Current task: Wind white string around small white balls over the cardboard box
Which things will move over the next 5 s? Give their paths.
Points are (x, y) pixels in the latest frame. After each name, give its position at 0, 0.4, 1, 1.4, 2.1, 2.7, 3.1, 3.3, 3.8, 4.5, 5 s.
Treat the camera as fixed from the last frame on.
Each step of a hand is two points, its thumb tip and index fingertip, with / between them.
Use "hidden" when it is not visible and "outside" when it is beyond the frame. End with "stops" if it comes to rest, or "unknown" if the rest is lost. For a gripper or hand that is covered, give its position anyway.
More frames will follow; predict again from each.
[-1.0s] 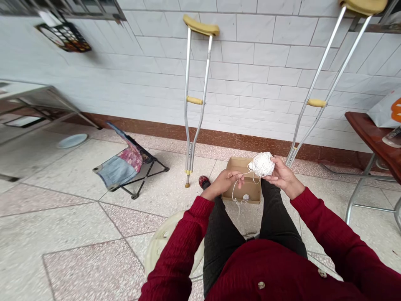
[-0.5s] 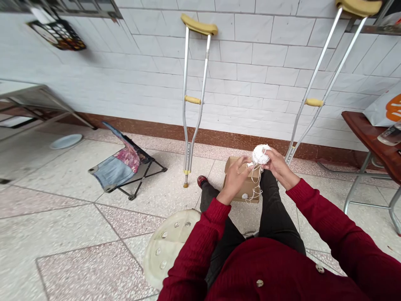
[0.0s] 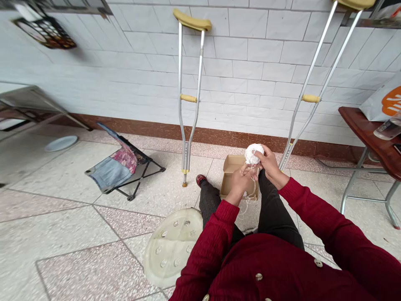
large ball of white string: (254, 154) (263, 155) (252, 191) (253, 186) (255, 178) (252, 175) (253, 168) (256, 166) (256, 159) (272, 149) (266, 146)
left hand: (257, 169)/(256, 168) (250, 179)/(254, 189) (254, 184)/(251, 187) (256, 180)/(252, 187) (244, 174)/(243, 182) (247, 173)/(246, 183) (246, 186)/(247, 191) (238, 177)/(241, 175) (246, 180)/(244, 172) (206, 179)/(208, 185) (242, 169)/(239, 160)
right hand: (255, 151)/(256, 145) (261, 153)/(261, 148) (253, 184)/(251, 182) unknown

